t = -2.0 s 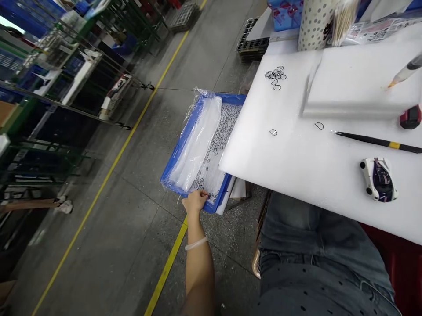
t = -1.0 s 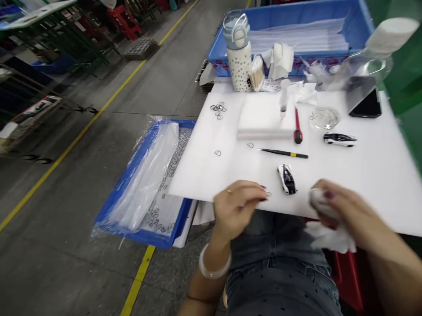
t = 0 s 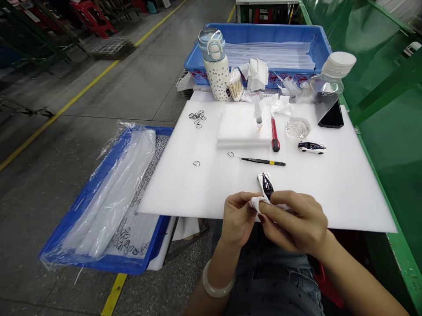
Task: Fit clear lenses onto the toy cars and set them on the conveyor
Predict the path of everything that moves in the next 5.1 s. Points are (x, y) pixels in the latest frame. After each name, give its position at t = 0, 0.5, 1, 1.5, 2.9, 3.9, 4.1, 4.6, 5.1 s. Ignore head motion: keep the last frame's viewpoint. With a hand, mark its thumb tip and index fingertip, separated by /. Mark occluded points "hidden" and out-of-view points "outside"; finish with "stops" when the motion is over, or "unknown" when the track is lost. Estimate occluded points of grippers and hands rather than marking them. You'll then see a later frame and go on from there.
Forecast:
white and black toy car: (266, 184) (266, 184) (266, 184) (269, 187) (271, 187) (267, 191) (274, 192) (340, 218) outside
white and black toy car: (311, 147) (311, 147) (311, 147) (311, 147) (311, 147) (311, 147) (311, 147) (311, 147) (261, 181)
small clear black-rimmed lens: (254, 205) (258, 204) (272, 190) hidden hidden hidden hidden hidden hidden
white wiping cloth: (258, 204) (297, 195) (293, 188) (286, 184) (287, 184) (320, 183) stops
left hand: (260, 205)/(258, 197) (262, 208)/(260, 199) (270, 193)/(273, 188) (266, 193)/(266, 181) (264, 190)/(267, 180) (265, 190)/(270, 183) (257, 184)/(264, 180) (260, 188)/(263, 182) (264, 200)/(256, 163)
right hand: (269, 211)/(259, 207) (297, 203)/(286, 203) (280, 186)/(278, 187) (274, 185)/(274, 188) (283, 182)/(278, 186) (274, 199)/(269, 190) (278, 192)/(273, 177) (414, 178)/(413, 160) (277, 178)/(263, 174)

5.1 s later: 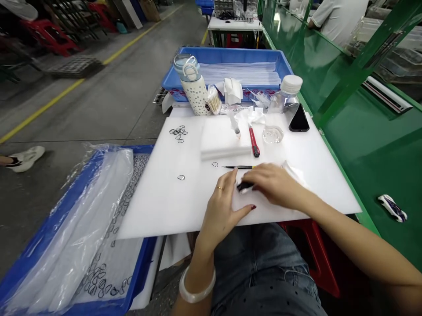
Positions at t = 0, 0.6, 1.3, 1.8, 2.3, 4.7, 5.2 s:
white and black toy car: (245, 185) (253, 205) (255, 203) (253, 203) (253, 203) (249, 192) (249, 192)
small clear black-rimmed lens: hidden hidden hidden hidden hidden (133, 217) (179, 207)
white wiping cloth: (294, 174) (294, 174) (294, 174) (294, 174) (294, 174) (295, 181) (330, 114)
glue syringe: (234, 122) (260, 117) (290, 177) (289, 178) (289, 180) (242, 126) (242, 126)
left hand: (250, 203)/(238, 169) (257, 214)/(254, 190) (258, 206)/(256, 197) (258, 205)/(256, 195) (257, 205)/(254, 195) (142, 219)/(145, 205) (213, 204)/(221, 196)
right hand: (260, 181)/(246, 179) (246, 128)/(242, 133) (319, 156)/(288, 194) (323, 156)/(288, 195) (318, 156)/(287, 196) (288, 165)/(293, 177) (379, 48)/(355, 86)

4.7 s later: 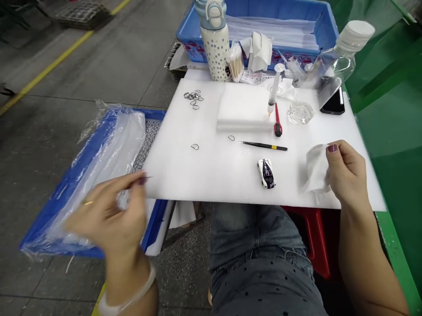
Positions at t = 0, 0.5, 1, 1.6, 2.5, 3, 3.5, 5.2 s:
small clear black-rimmed lens: (148, 177) (194, 175) (231, 173) (236, 173) (256, 178) (253, 181) (260, 182) (273, 178)
white wiping cloth: (318, 169) (404, 84) outside (339, 132) (280, 154) (264, 181) (275, 177) (386, 158)
clear plastic bottle with white cap: (326, 75) (326, 75) (360, 78) (388, 84) (325, 82) stops
left hand: (157, 181)/(160, 167) (229, 178)/(237, 171) (221, 178)/(228, 172) (235, 171)/(235, 174) (256, 178)/(257, 174) (261, 182)/(257, 177) (263, 183)/(257, 178) (270, 180)/(274, 176)
right hand: (319, 148)/(320, 163) outside outside/(413, 56) (377, 98)/(347, 107) (294, 145)/(292, 153) (273, 187)/(267, 189) (280, 184)/(272, 183) (376, 155)/(340, 158)

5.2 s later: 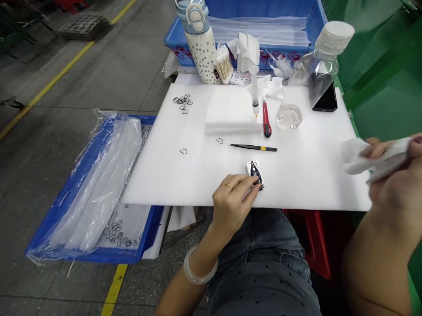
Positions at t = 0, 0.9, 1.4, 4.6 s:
white and black toy car: (255, 175) (255, 176) (256, 179) outside
white wiping cloth: (369, 158) (296, 172) (285, 180) (320, 152)
black smartphone: (324, 94) (324, 94) (324, 94) (252, 240)
left hand: (256, 183)/(260, 178) (252, 181)/(254, 171) (258, 188)/(260, 166) (246, 247)/(247, 232)
right hand: (357, 155)/(326, 158) (261, 175)/(263, 178) (266, 185)/(257, 183) (246, 277)/(259, 217)

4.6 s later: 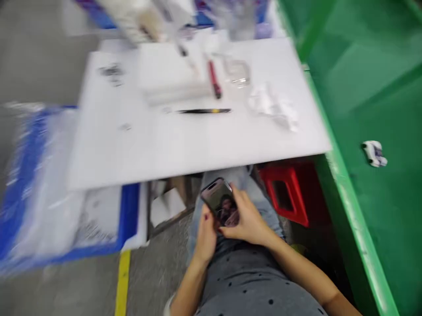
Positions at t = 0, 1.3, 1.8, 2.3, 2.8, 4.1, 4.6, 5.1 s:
black smartphone: (221, 204) (213, 190) (210, 185) (211, 185) (211, 186) (215, 191) stops
left hand: (211, 209)/(216, 199) (216, 194)/(224, 191) (214, 192)/(225, 190) (215, 192)/(224, 191) (216, 194)/(224, 192) (218, 200)/(221, 192) (218, 201)/(224, 190) (224, 201)/(224, 192)
right hand: (217, 234)/(228, 183) (234, 198)/(230, 190) (233, 200)/(226, 206) (239, 193)/(232, 186) (233, 197)/(227, 190) unknown

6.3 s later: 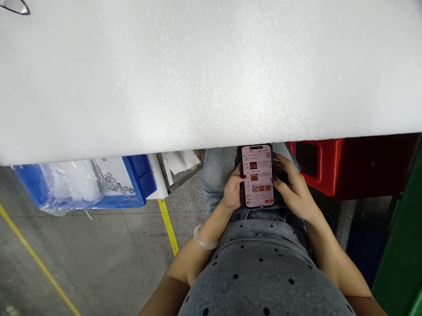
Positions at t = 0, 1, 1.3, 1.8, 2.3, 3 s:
right hand: (272, 179)/(271, 154) (273, 176)/(270, 157) (267, 188)/(271, 156) (267, 188)/(270, 156) (270, 183)/(270, 156) (270, 182)/(270, 156)

